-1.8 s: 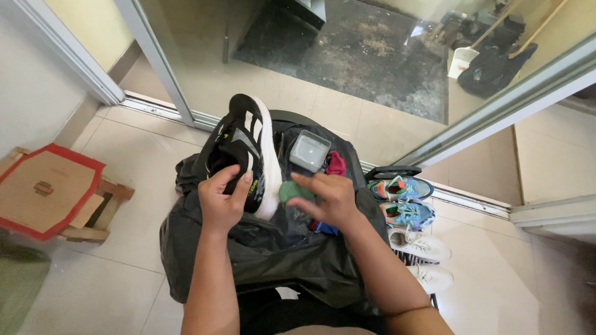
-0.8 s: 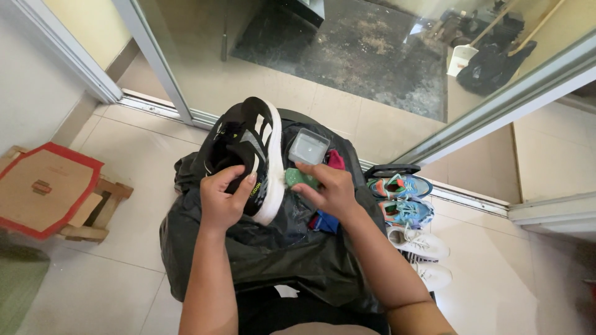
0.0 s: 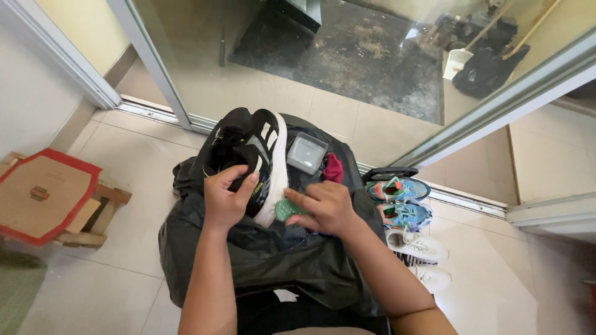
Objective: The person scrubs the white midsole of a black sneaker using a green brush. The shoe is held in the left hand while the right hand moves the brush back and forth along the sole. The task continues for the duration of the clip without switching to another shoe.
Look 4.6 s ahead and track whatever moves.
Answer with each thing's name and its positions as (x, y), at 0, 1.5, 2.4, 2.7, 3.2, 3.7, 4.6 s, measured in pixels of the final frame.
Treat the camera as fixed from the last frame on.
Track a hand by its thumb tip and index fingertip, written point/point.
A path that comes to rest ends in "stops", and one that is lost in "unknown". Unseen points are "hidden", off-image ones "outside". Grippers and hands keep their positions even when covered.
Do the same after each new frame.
black sneaker with white midsole: (260, 163) (252, 163) (247, 156) (249, 157) (247, 160) (249, 160) (246, 154)
green scrub brush: (292, 209) (287, 207) (291, 196) (293, 194) (295, 192) (287, 204) (289, 196)
right hand: (287, 220)/(285, 193) (282, 216)/(285, 194) (285, 203)/(292, 184) (287, 202)/(293, 182) (289, 199)/(293, 179) (282, 212)/(285, 190) (283, 204)/(288, 181)

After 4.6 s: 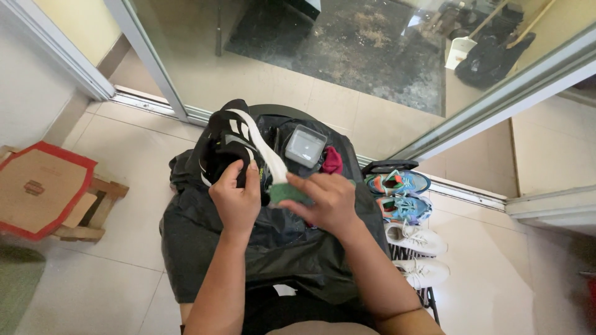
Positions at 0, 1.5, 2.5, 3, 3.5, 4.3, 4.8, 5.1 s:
black sneaker with white midsole: (244, 151) (238, 155) (241, 157) (239, 157) (241, 158) (241, 156) (235, 160) (234, 159)
left hand: (252, 166)/(249, 164) (235, 164)/(237, 164) (232, 164)/(238, 164) (226, 165)/(232, 164) stops
right hand: (281, 201)/(287, 178) (286, 193)/(298, 172) (281, 195)/(295, 173) (275, 206)/(288, 185) (278, 197)/(294, 176) (272, 205)/(286, 185) (282, 191)/(297, 172) (282, 192)/(296, 172)

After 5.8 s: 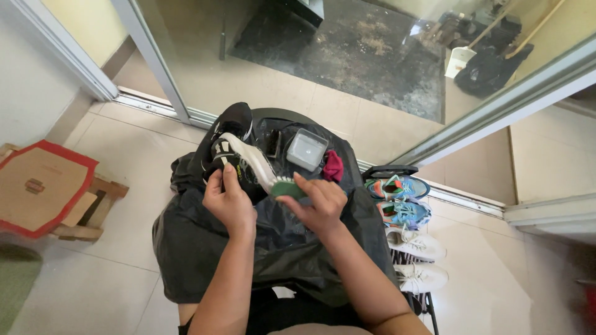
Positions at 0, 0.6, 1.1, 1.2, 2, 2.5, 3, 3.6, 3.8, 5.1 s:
black sneaker with white midsole: (239, 164) (239, 162) (235, 157) (235, 156) (230, 155) (249, 155) (255, 161) (251, 153) (252, 153) (263, 161)
green scrub brush: (288, 190) (286, 193) (288, 183) (282, 195) (299, 180) (293, 200) (298, 189) (282, 215) (298, 191) (303, 168)
left hand: (228, 169)/(234, 171) (229, 171)/(234, 172) (235, 171)/(238, 172) (232, 172)/(237, 173) (244, 172)/(241, 176) (244, 171)/(244, 175) (254, 180)/(250, 180) (244, 165)/(246, 169) (247, 164)/(248, 168) (257, 175)/(253, 175)
right hand: (280, 194)/(294, 174) (277, 199)/(291, 178) (277, 190)/(294, 169) (274, 202)/(287, 182) (286, 189)/(302, 168) (282, 209)/(292, 185) (286, 198)/(292, 172) (275, 222)/(283, 196) (285, 201)/(295, 173) (292, 176)/(297, 156)

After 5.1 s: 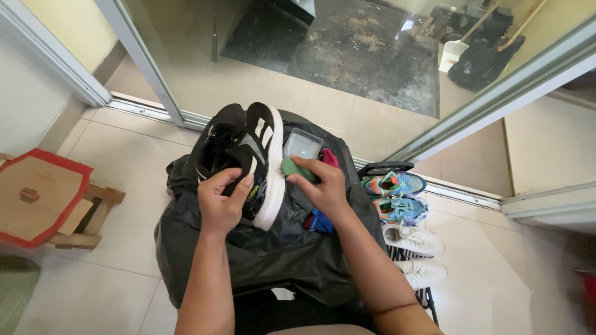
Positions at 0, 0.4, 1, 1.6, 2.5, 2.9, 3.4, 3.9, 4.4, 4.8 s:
black sneaker with white midsole: (258, 163) (253, 162) (258, 165) (239, 165) (237, 165) (240, 165) (241, 165) (244, 167) (242, 166) (254, 176)
green scrub brush: (298, 169) (287, 208) (298, 170) (281, 213) (281, 209) (287, 183) (285, 193) (283, 194) (290, 180) (297, 181)
left hand: (252, 177)/(249, 177) (246, 168)/(245, 171) (251, 173)/(252, 176) (228, 165)/(233, 167) (224, 165)/(228, 167) (236, 168)/(242, 173) (232, 168)/(240, 172) (232, 170)/(240, 177) (236, 174)/(243, 178) (237, 168)/(238, 170)
right hand: (287, 177)/(292, 157) (279, 216)/(285, 192) (289, 176)/(292, 160) (274, 217)/(279, 198) (276, 215)/(279, 195) (277, 193)/(287, 169) (281, 201)/(286, 179) (277, 201)/(285, 181) (282, 186)/(293, 166) (293, 189)/(297, 167)

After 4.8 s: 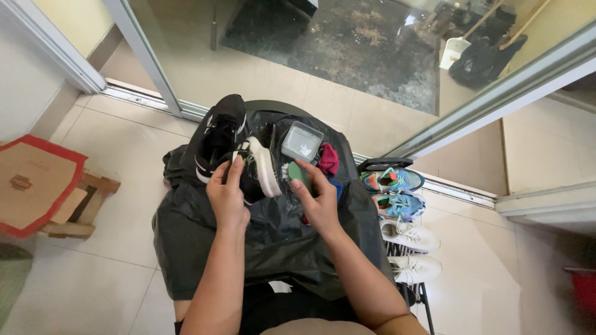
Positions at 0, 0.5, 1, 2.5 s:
black sneaker with white midsole: (254, 168) (252, 184) (242, 189) (238, 174)
green scrub brush: (298, 174) (303, 185) (306, 207) (302, 186)
left hand: (238, 160)/(238, 162) (268, 188)/(255, 172) (275, 197)/(256, 179) (268, 177)/(241, 166)
right hand: (294, 182)/(298, 161) (301, 195)/(303, 176) (288, 224)/(297, 194) (287, 193)/(299, 169)

